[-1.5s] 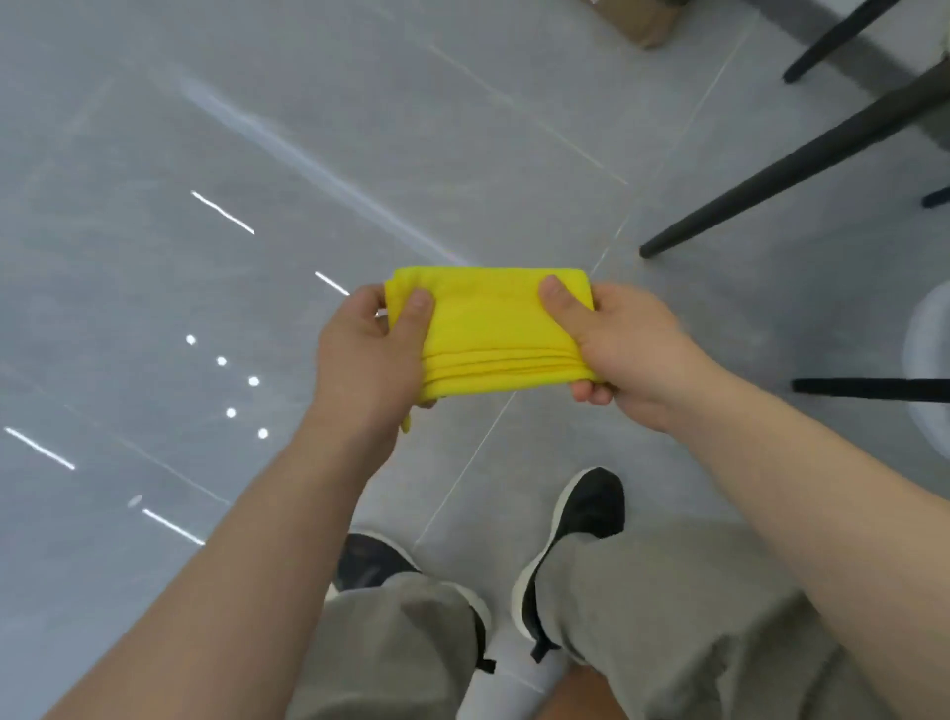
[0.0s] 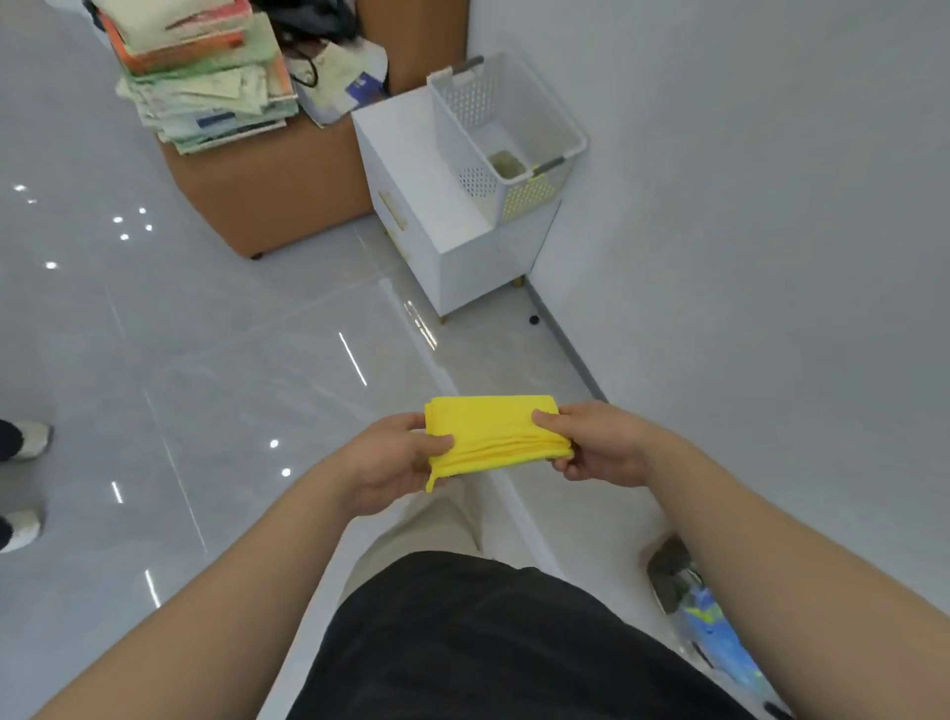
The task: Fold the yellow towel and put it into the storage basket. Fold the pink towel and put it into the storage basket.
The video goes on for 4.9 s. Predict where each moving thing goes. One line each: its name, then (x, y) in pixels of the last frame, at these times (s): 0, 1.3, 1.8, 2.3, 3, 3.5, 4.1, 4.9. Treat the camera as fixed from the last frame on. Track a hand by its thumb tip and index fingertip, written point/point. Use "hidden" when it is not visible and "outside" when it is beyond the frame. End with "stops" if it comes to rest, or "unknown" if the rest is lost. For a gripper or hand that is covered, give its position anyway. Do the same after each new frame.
yellow towel: (494, 432) (492, 123) (483, 148) (475, 131) (485, 132) (485, 132) hidden hidden
left hand: (452, 442)/(457, 429) (459, 103)/(465, 112) unknown
right hand: (532, 416)/(540, 431) (508, 106)/(491, 101) (500, 125)/(482, 122) (492, 132)/(483, 116) (579, 115)/(575, 113) (637, 578)/(648, 557) outside outside

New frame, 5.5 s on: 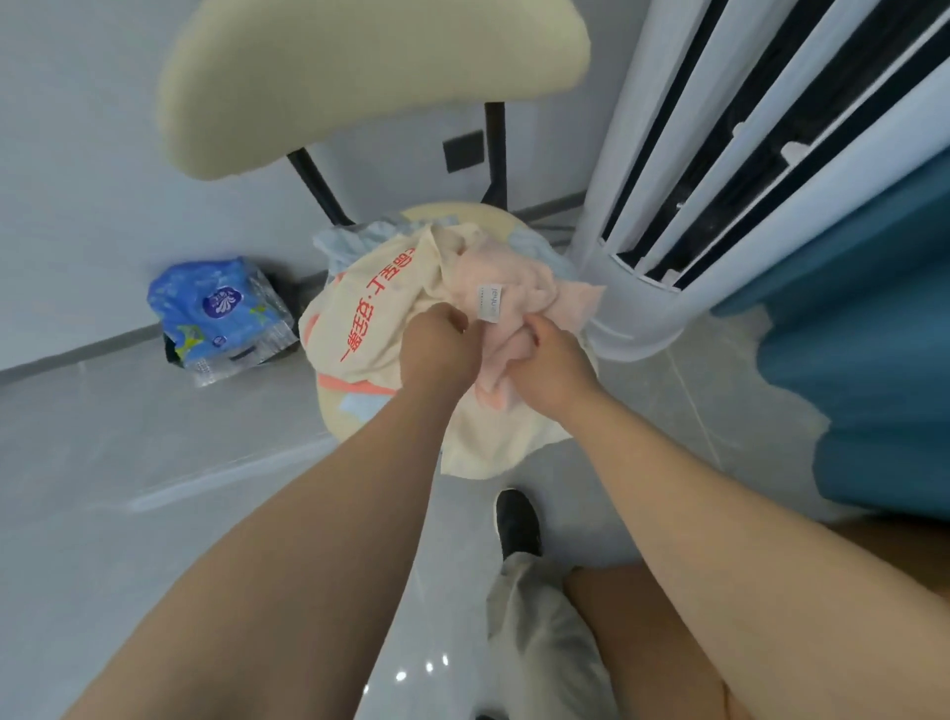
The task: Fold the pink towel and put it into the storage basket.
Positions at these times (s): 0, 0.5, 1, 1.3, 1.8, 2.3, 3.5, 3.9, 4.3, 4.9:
pink towel: (512, 309) (498, 345) (418, 691) (380, 712) (342, 635) (336, 638) (343, 624) (326, 611) (334, 607) (330, 601)
left hand: (482, 320)/(467, 327) (470, 400)/(463, 414) outside outside (290, 670)/(297, 682) (293, 661)/(274, 668) (276, 658)/(285, 646) (275, 658)/(267, 650) (310, 663)/(293, 624) (295, 644)/(295, 636)
right hand: (520, 355)/(520, 305) (466, 404)/(500, 349) outside/(379, 700) (397, 716)/(343, 689) (331, 655)/(292, 659) (302, 678)/(306, 650) (314, 645)/(333, 631) (310, 636)/(328, 616) (310, 633)/(314, 618) (301, 638)/(311, 617)

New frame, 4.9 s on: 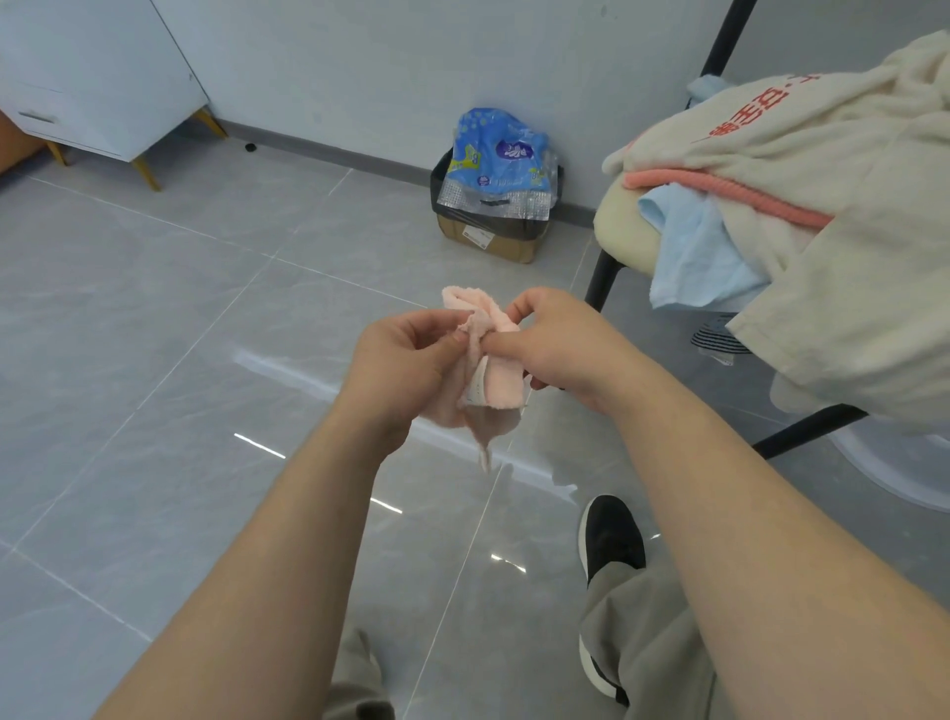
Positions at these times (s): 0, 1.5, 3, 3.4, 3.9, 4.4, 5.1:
pink towel: (482, 374) (511, 412) (478, 398) (492, 403) stops
left hand: (465, 334)/(477, 322) (496, 357)/(461, 280) (466, 328)/(443, 302) (474, 321)/(451, 294) (473, 329)/(447, 296) (464, 326)/(435, 297) (476, 340)/(447, 293)
right hand: (478, 332)/(500, 326) (465, 324)/(496, 332) (467, 322)/(471, 316) (470, 317)/(465, 307) (467, 325)/(484, 323) (467, 324)/(476, 323) (475, 317)/(475, 317)

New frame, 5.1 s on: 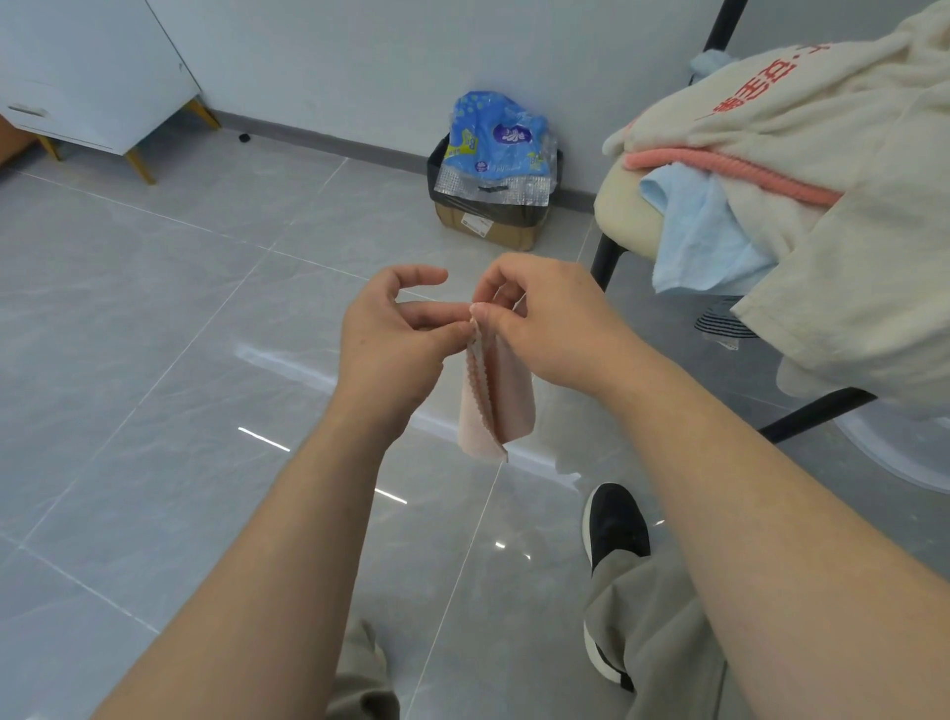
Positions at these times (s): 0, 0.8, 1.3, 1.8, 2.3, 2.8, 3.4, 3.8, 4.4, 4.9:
pink towel: (496, 389) (508, 369) (496, 358) (500, 361) (469, 401) (466, 465) (463, 430) (560, 382) (487, 494) (492, 416)
left hand: (473, 328)/(443, 281) (507, 349)/(467, 338) (451, 329)/(463, 332) (465, 375)/(449, 375) (389, 458)/(384, 450) (344, 534)/(378, 496) (303, 473)/(335, 475) (310, 456)/(303, 482) (435, 456)/(393, 385) (456, 473)/(428, 458)
right hand: (472, 305)/(472, 305) (490, 277)/(493, 281) (501, 253)/(509, 257) (559, 250)/(554, 251) (585, 274)/(583, 280) (588, 324)/(592, 308) (607, 325)/(609, 314) (612, 298)/(602, 299) (472, 328)/(477, 329) (509, 283)/(514, 287)

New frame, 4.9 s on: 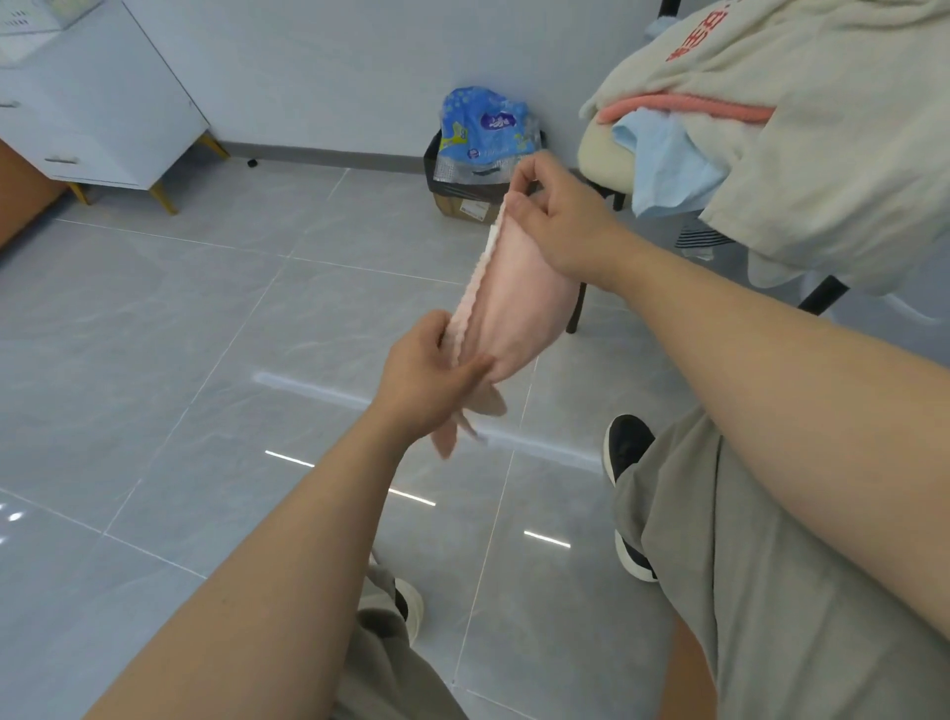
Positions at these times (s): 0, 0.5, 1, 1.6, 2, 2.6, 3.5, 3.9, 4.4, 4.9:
pink towel: (512, 304) (519, 316) (521, 324) (521, 325) (513, 320) (465, 304) (435, 265) (432, 266) (458, 310) (448, 265)
left hand: (489, 354)/(465, 346) (439, 380)/(452, 331) (409, 367)/(442, 328) (418, 362)/(418, 375) (397, 350)/(405, 344) (342, 339)/(346, 335) (265, 247)/(265, 266) (294, 297)/(306, 295) (321, 310)/(318, 316) (297, 277)/(304, 253)
right hand: (513, 195)/(517, 198) (606, 175)/(602, 176) (646, 221)/(641, 206) (649, 228)/(642, 216) (640, 233)/(636, 214) (569, 207)/(578, 208) (550, 143)/(559, 144) (535, 178)/(541, 148) (543, 206)/(525, 199) (559, 185)/(540, 155)

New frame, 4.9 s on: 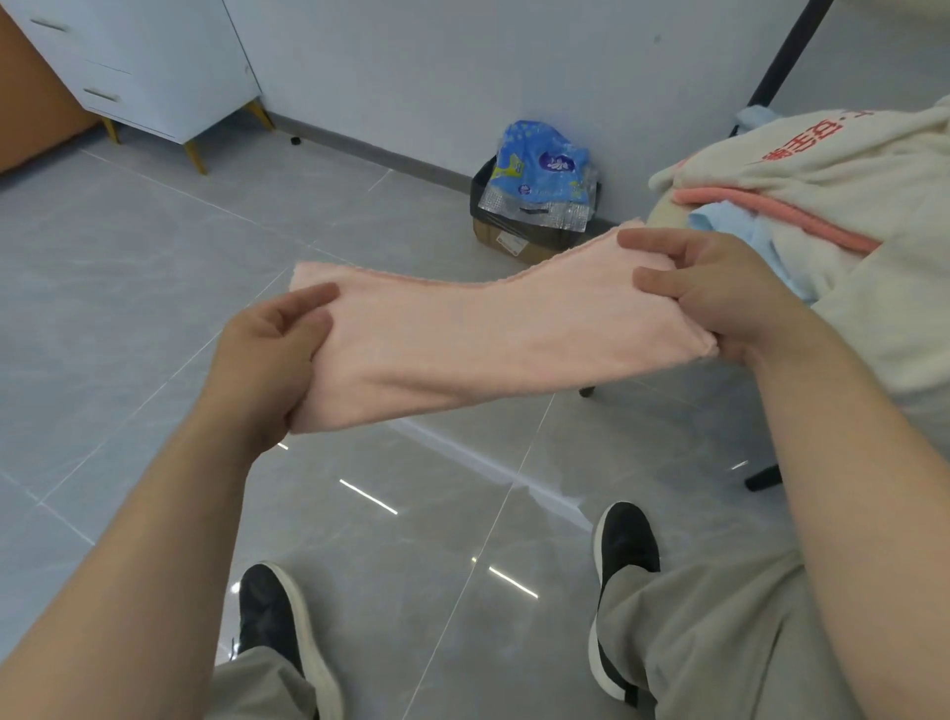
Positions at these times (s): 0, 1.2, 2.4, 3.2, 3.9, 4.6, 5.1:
pink towel: (490, 336) (498, 364) (474, 413) (487, 443) (486, 422) (513, 381) (531, 386)
left hand: (318, 314)/(332, 287) (368, 356)/(352, 318) (513, 414)/(498, 334) (481, 452)/(528, 380) (423, 429)/(425, 439) (438, 382)/(444, 375) (455, 411)/(471, 405)
right hand: (633, 276)/(619, 237) (627, 318)/(618, 279) (512, 395)/(460, 347) (514, 366)/(495, 346) (542, 374)/(538, 377) (572, 328)/(558, 339) (577, 314)/(567, 323)

